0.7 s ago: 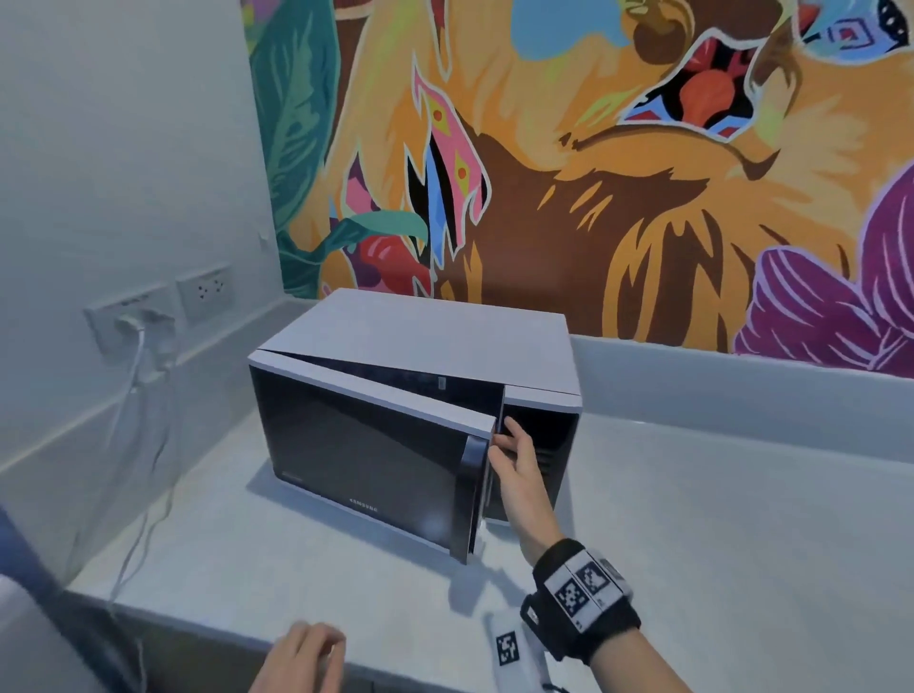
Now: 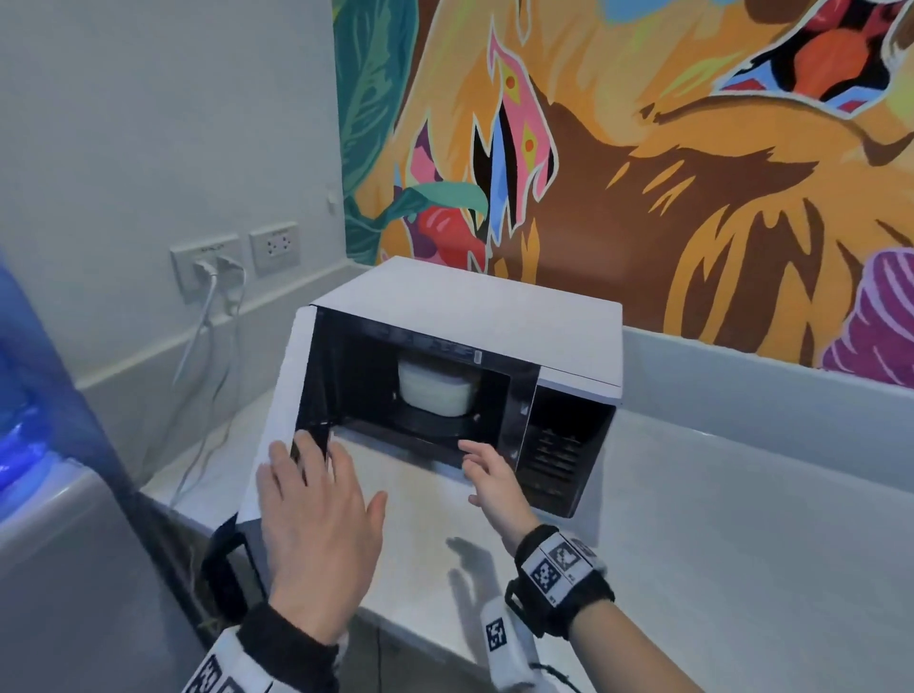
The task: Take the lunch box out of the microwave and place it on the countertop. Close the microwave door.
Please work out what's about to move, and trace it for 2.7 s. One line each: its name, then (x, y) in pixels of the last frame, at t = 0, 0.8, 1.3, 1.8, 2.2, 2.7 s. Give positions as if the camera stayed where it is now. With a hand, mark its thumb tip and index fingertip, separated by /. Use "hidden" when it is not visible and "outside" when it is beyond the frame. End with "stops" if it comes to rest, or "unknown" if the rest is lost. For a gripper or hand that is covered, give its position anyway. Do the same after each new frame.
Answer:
black microwave door: (283, 421) (265, 399) stops
translucent lidded lunch box: (437, 384) (437, 383) (427, 382) (533, 563) (672, 613) (696, 600)
left hand: (375, 514)/(321, 472) (400, 379)/(405, 390) (396, 375)/(389, 383) (502, 558)/(474, 521) (629, 616)/(616, 576) (648, 570)/(627, 534)
right hand: (468, 460)/(454, 443) (471, 386)/(464, 381) (459, 380)/(453, 382) (576, 572)/(575, 557) (721, 620)/(734, 597) (744, 628)/(769, 615)

